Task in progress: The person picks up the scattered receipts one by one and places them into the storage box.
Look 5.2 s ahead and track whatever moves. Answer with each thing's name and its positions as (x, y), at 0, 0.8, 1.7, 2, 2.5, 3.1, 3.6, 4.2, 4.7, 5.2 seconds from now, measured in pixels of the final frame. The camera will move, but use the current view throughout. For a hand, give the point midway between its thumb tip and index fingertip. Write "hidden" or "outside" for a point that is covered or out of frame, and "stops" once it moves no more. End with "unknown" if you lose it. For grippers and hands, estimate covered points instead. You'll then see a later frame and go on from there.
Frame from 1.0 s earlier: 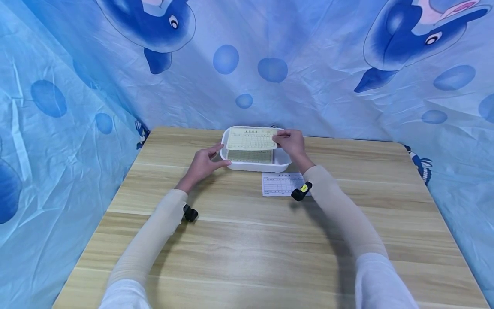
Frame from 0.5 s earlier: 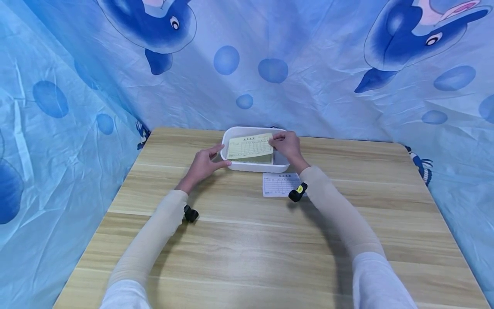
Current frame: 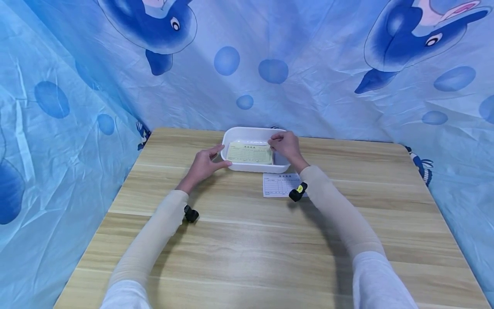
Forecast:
white paper receipt: (283, 185) (283, 185) (283, 185) (283, 185) (289, 186) (289, 184) (290, 184) (289, 188) (286, 182) (280, 166)
right hand: (266, 140) (293, 139) (308, 169) (308, 173) (306, 176) (306, 178) (307, 179) (307, 181) (304, 176) (300, 160)

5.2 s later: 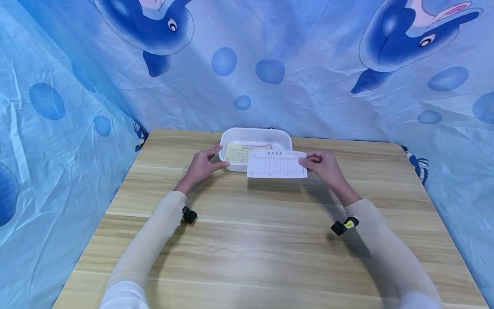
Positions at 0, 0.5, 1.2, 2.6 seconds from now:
white paper receipt: (277, 165) (270, 148) (255, 142) (246, 156)
right hand: (297, 160) (289, 144) (273, 138) (260, 145)

